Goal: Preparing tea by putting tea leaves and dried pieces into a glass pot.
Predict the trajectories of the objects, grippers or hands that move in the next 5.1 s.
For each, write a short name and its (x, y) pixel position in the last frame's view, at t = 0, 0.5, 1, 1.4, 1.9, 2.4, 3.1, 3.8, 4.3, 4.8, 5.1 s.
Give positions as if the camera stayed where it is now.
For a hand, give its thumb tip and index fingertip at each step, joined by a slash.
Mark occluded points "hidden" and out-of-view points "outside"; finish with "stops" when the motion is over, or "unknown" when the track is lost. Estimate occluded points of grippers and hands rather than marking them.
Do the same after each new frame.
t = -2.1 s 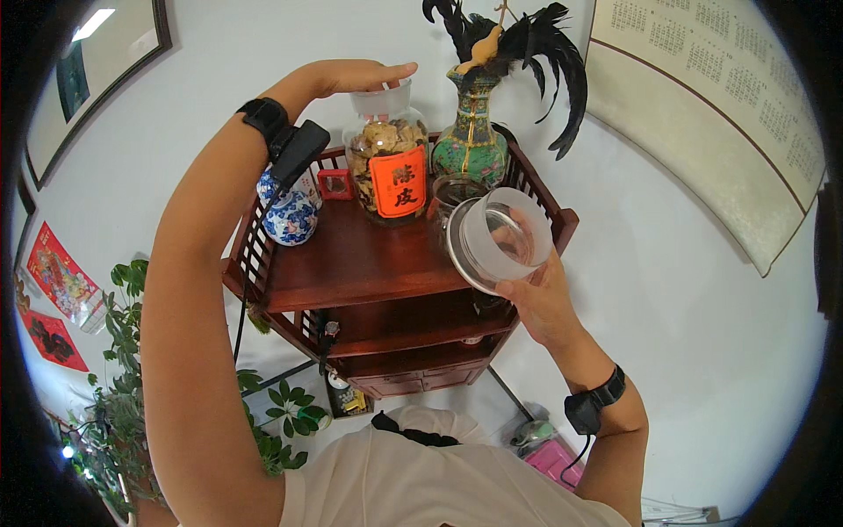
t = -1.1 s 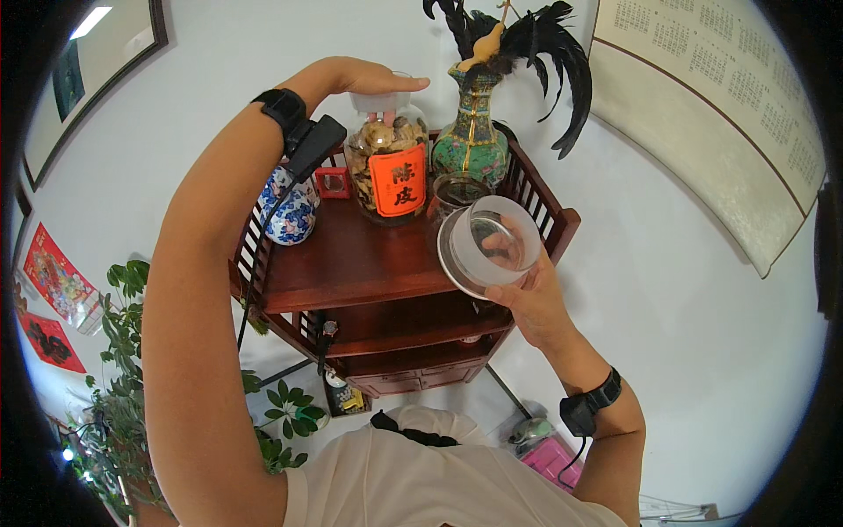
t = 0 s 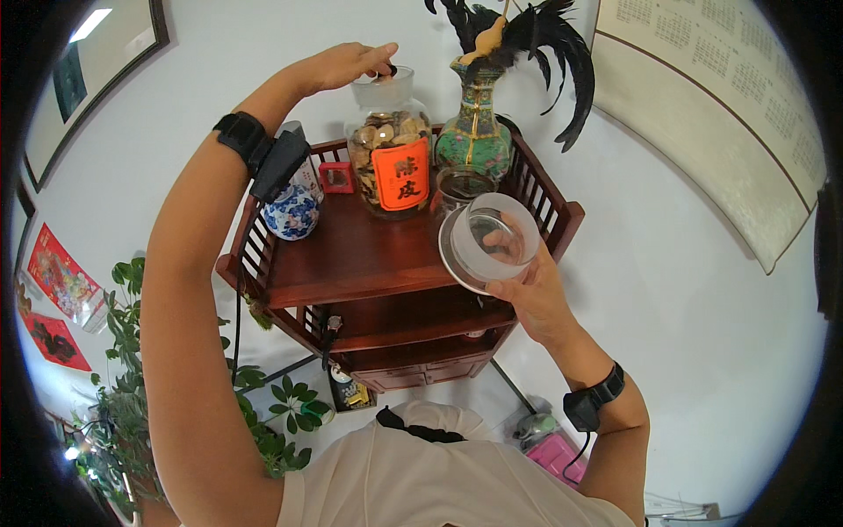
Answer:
glass jar stopper: (490, 241) (490, 241) (492, 244) (489, 245) (514, 246) (537, 248) (441, 165) (330, 62) (391, 56) (391, 82) (379, 84)
dried tangerine peel pieces: (390, 72) (386, 76) (383, 72) (376, 64) (447, 94) (463, 154) hidden hidden hidden hidden hidden
left hand: (395, 47)/(385, 76) (392, 63)/(381, 74) (374, 61)/(373, 60) (369, 63)/(381, 62) (430, 93)/(448, 79) (461, 164)/(470, 149) (409, 166)/(438, 137) (325, 24)/(335, 28) (411, 64)/(393, 34) (413, 77)/(400, 56) (414, 74)/(400, 55)
right hand: (486, 288)/(502, 218) (487, 288)/(500, 218) (491, 290)/(504, 218) (487, 292)/(499, 222) (507, 289)/(523, 224) (530, 283)/(549, 227) (442, 191)/(446, 144) (410, 238)/(398, 203) (451, 260)/(439, 241) (497, 240)/(499, 216) (500, 230)/(505, 219)

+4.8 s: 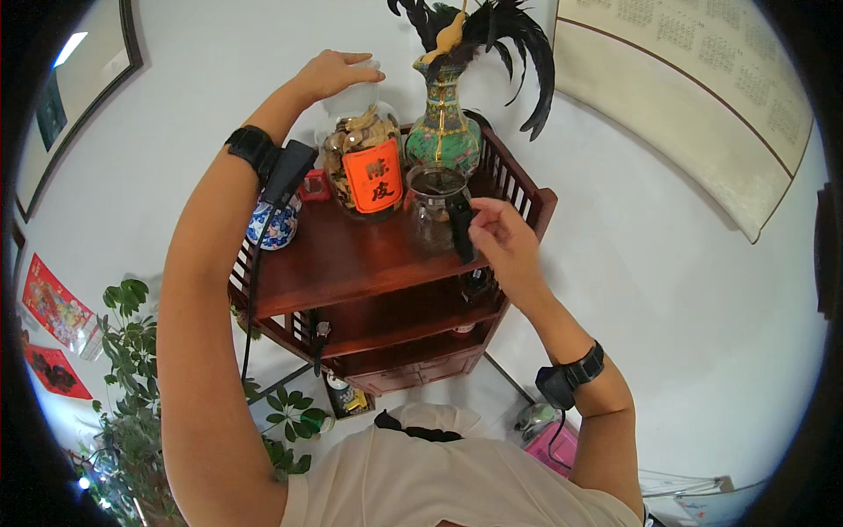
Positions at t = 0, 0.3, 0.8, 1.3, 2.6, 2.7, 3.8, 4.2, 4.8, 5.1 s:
glass teapot with black handle: (439, 207) (439, 207) (447, 218) (545, 291) outside outside hidden outside outside hidden
left hand: (378, 80)/(365, 60) (378, 77)/(365, 59) (370, 69)/(353, 31) (467, 140)/(475, 110) (692, 466)/(688, 462) (693, 480)/(690, 475) (632, 513)/(629, 514) (618, 493)/(612, 492) (602, 489)/(597, 489) (617, 522)/(612, 521)
right hand: (470, 232)/(470, 209) (474, 222)/(479, 212) (451, 224)/(454, 228) (521, 330)/(521, 307) outside outside unknown

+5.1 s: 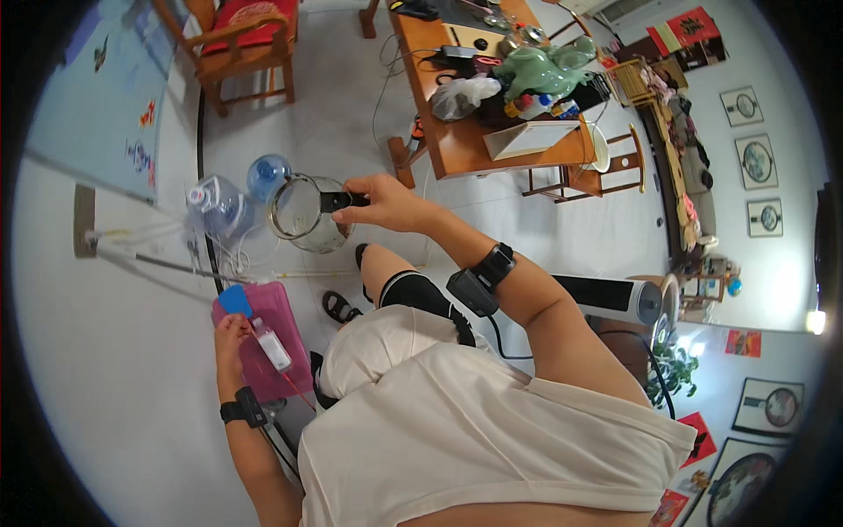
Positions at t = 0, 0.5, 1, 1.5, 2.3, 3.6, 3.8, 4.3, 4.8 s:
glass teapot with black handle: (311, 213) (361, 109) (394, 36) outside outside outside outside stops
plastic bag of tea leaves: (462, 97) (462, 97) (462, 97) (462, 97) (454, 117) outside outside outside outside
left hand: (237, 314)/(243, 317) (301, 157)/(303, 163) (368, 34)/(363, 46) outside outside outside outside outside outside
right hand: (340, 218)/(353, 212) (385, 122)/(393, 126) (417, 48)/(417, 56) (414, 24)/(422, 22) (468, 129)/(468, 109) outside outside outside outside

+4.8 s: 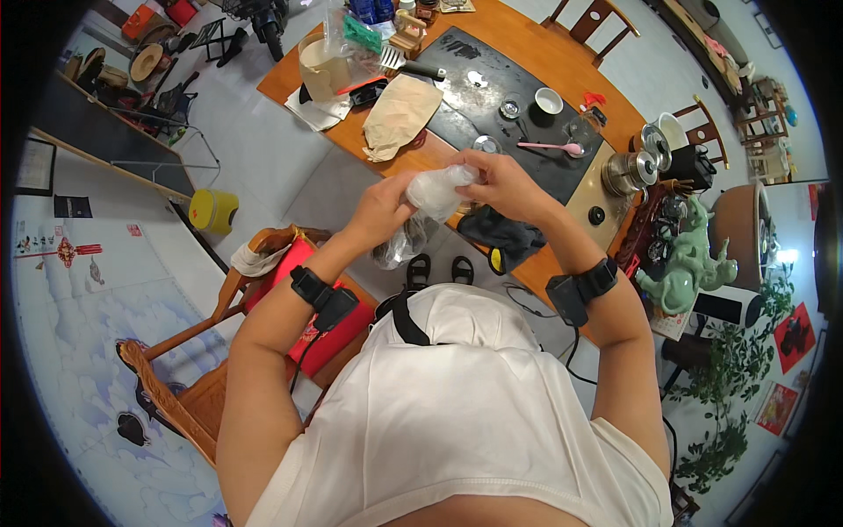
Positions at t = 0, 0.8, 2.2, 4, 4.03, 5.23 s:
plastic bag of tea leaves: (421, 211) (413, 193) (414, 211) (353, 221) (352, 221) (355, 230)
left hand: (414, 203)/(421, 178) (411, 177)/(406, 169) (399, 194)/(393, 188) (325, 222)/(326, 221) (329, 224)/(330, 222) (339, 223)/(327, 198)
right hand: (461, 194)/(449, 169) (447, 182)/(452, 158) (452, 169)/(457, 164) (405, 196)/(394, 167) (402, 193)/(395, 163) (381, 186)/(364, 147)

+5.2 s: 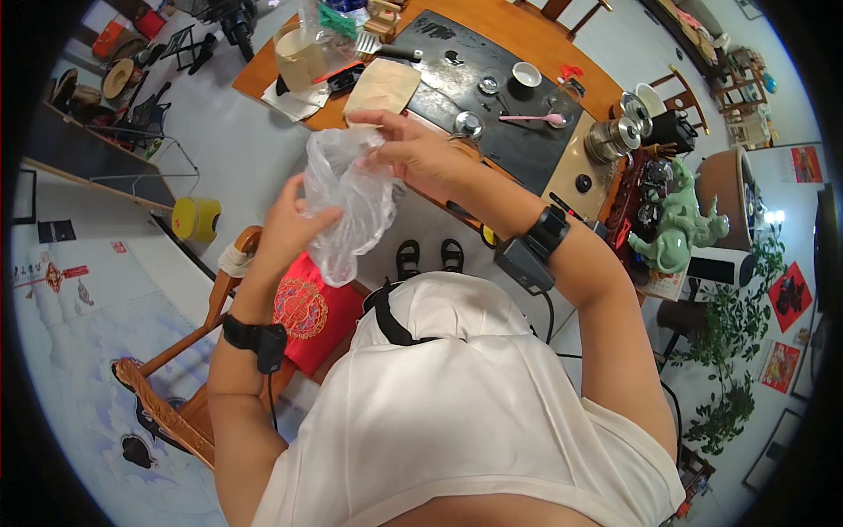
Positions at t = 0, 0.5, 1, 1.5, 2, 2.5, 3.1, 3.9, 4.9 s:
plastic bag of tea leaves: (348, 204) (366, 204) (389, 220) (531, 216) (556, 236) (546, 231) (541, 228) (542, 238) (534, 225)
left hand: (328, 205)/(314, 181) (290, 199)/(299, 189) (299, 180)/(318, 176) (479, 164)/(485, 165) (548, 208)/(559, 187) (522, 241)/(519, 220) (525, 225)/(528, 205) (518, 239)/(520, 236) (525, 244)/(546, 245)
right hand: (371, 159)/(349, 123) (398, 142)/(375, 128) (442, 195)/(435, 190) (608, 205)/(596, 193) (585, 231)/(577, 227) (603, 244)/(601, 237) (560, 271)/(554, 258) (564, 266)/(559, 264) (554, 266)/(551, 265)

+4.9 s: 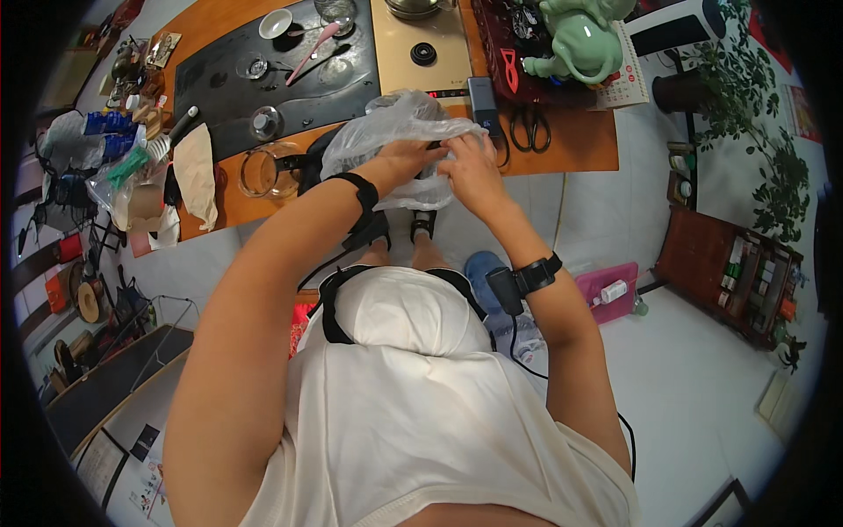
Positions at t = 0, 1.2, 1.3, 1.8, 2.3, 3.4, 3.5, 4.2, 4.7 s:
plastic bag of tea leaves: (402, 145) (397, 147) (397, 149) (398, 147) (391, 146) (386, 153) (387, 153) (383, 150) (396, 137)
pinch of tea leaves: hidden hidden hidden hidden (385, 158) (273, 167) stops
left hand: (416, 164)/(441, 146) (390, 143)/(390, 135) (389, 147)/(389, 137) (394, 150)/(395, 136) (397, 165)/(408, 157) (270, 169)/(278, 151) (270, 169)/(278, 151) (265, 179)/(264, 156) (387, 187)/(396, 173)
right hand: (448, 173)/(445, 173) (446, 173)/(438, 171) (445, 173)/(438, 171) (444, 172)/(437, 169) (451, 173)/(441, 167) (451, 173)/(442, 168) (451, 173)/(442, 168) (449, 173)/(431, 166) (429, 135)/(423, 112)

